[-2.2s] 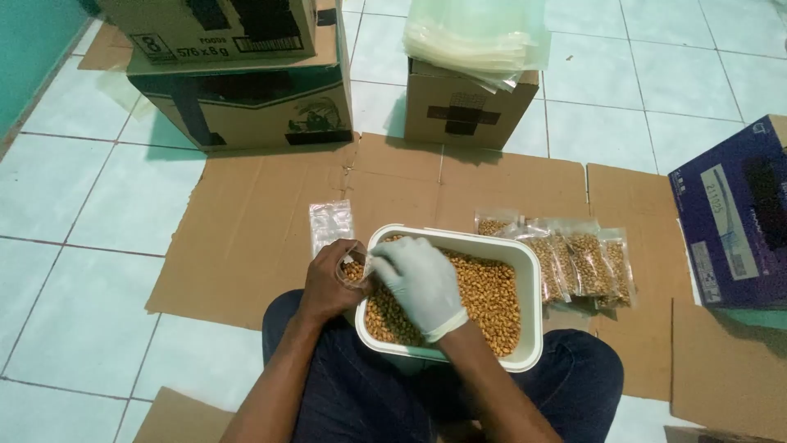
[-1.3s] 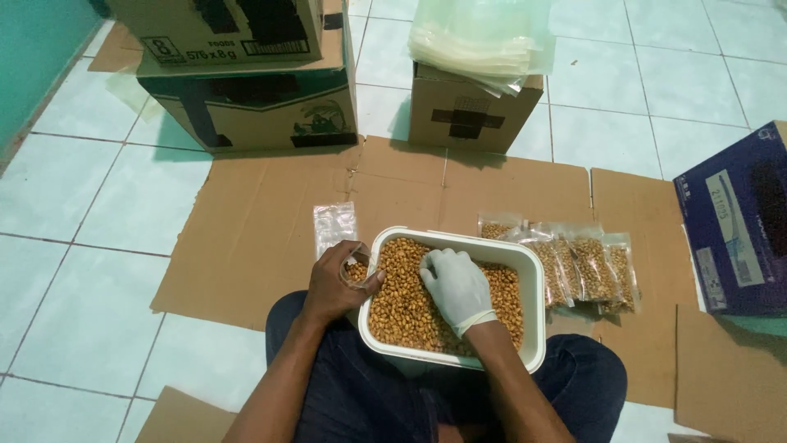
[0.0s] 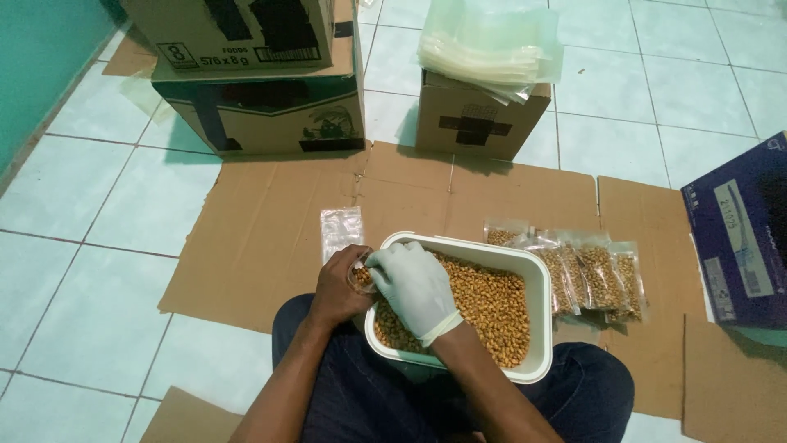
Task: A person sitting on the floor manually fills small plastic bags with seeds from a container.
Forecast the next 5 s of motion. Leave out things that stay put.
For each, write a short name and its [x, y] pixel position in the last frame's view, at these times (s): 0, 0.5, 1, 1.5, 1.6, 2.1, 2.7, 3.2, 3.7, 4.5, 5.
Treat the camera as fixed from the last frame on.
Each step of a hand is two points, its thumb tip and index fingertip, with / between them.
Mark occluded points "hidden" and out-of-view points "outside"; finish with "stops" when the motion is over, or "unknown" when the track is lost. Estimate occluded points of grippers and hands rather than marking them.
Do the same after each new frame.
right hand: [374, 268]/[376, 267] [386, 265]/[386, 260] [414, 282]/[418, 275] [422, 280]/[422, 276] [425, 274]/[423, 272] [377, 271]/[379, 263] [405, 265]/[407, 258] [421, 278]/[423, 278] [419, 265]/[419, 263] [371, 274]/[375, 266] [413, 282]/[419, 268]

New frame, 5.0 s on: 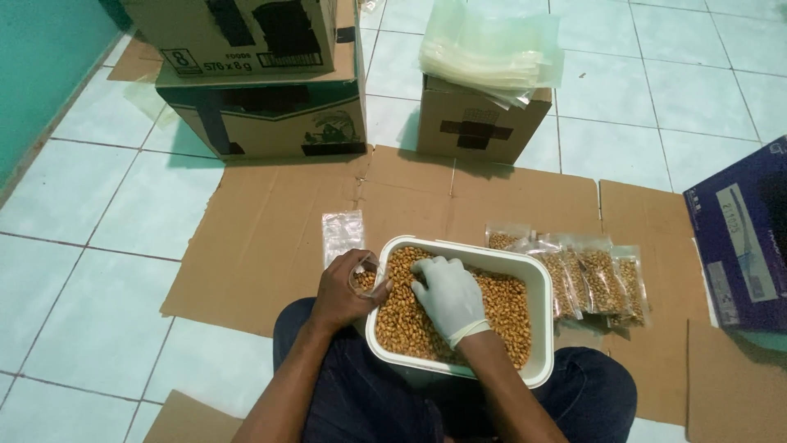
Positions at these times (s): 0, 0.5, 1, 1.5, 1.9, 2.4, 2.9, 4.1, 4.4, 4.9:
right hand: [414, 285]/[419, 270] [423, 274]/[426, 273] [388, 268]/[389, 263] [385, 265]/[384, 262] [418, 284]/[421, 273] [422, 270]/[418, 267] [367, 275]/[365, 268] [468, 290]/[463, 279] [466, 285]/[460, 280] [448, 279]/[444, 271]

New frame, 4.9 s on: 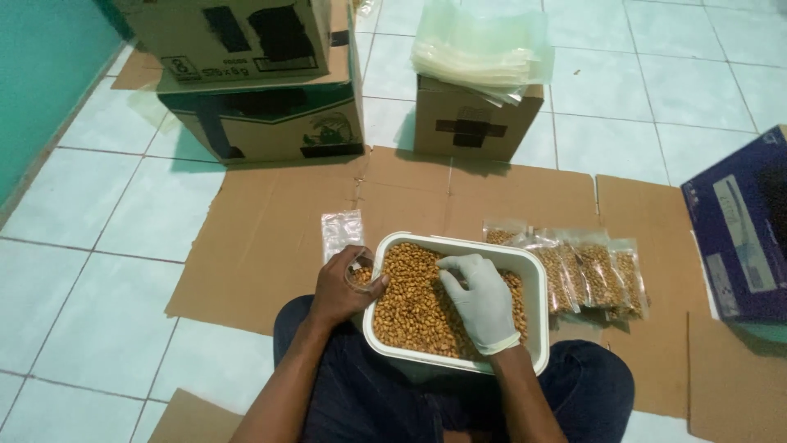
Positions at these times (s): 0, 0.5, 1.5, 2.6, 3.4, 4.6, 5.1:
right hand: [444, 274]/[440, 266] [369, 278]/[368, 272] [462, 288]/[459, 282] [381, 279]/[368, 273] [470, 290]/[446, 272] [377, 285]/[368, 283] [470, 283]/[470, 267]

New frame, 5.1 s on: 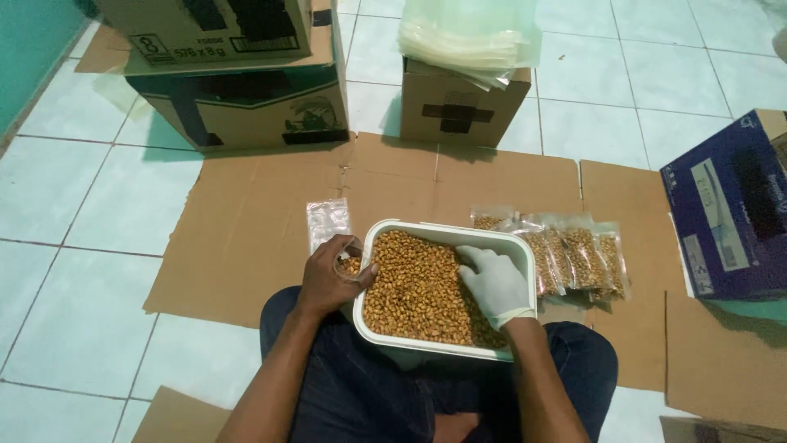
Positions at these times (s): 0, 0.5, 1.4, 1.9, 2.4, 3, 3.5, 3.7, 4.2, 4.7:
right hand: [460, 267]/[459, 252] [459, 262]/[457, 260] [354, 261]/[352, 256] [450, 255]/[444, 251] [442, 267]/[444, 260] [443, 256]/[439, 255] [362, 261]/[362, 255] [359, 263]/[363, 258] [426, 259]/[427, 250] [419, 272]/[422, 259]

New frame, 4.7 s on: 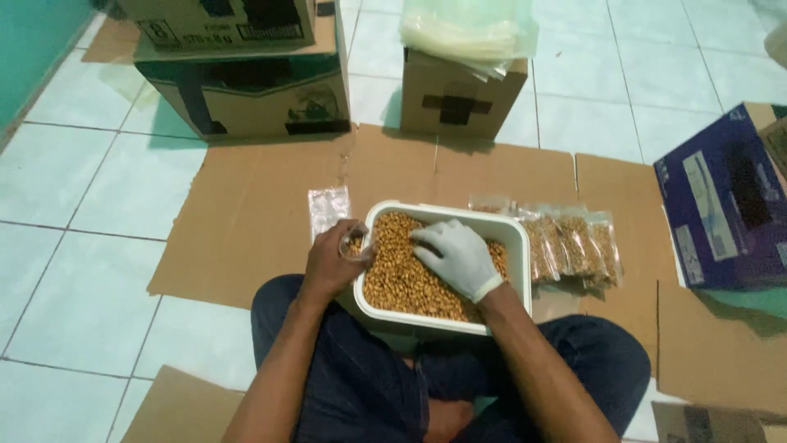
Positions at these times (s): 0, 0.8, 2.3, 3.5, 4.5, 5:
right hand: [415, 251]/[418, 240] [421, 240]/[418, 237] [424, 241]/[425, 238] [375, 233]/[374, 227] [423, 249]/[426, 244] [425, 247]/[425, 244]

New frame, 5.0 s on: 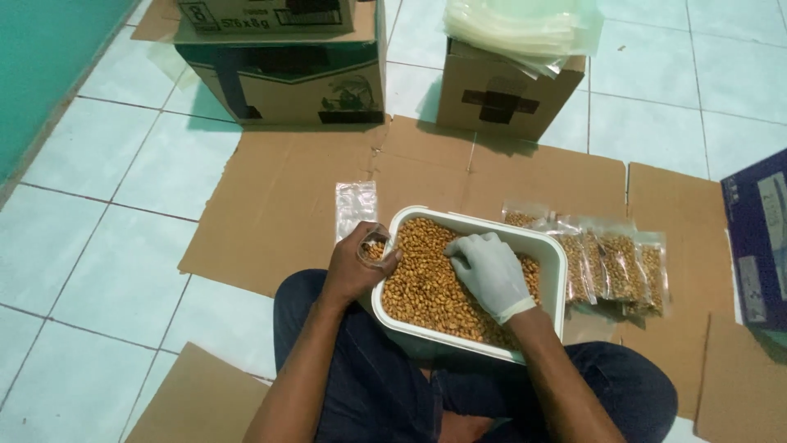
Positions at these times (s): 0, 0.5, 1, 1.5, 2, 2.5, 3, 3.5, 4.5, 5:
right hand: [455, 261]/[455, 258] [399, 239]/[394, 230] [424, 235]/[421, 228] [449, 257]/[452, 250] [423, 245]/[422, 236] [385, 255]/[389, 247] [446, 246]/[447, 237] [461, 263]/[462, 262] [386, 250]/[389, 245] [437, 246]/[436, 238]

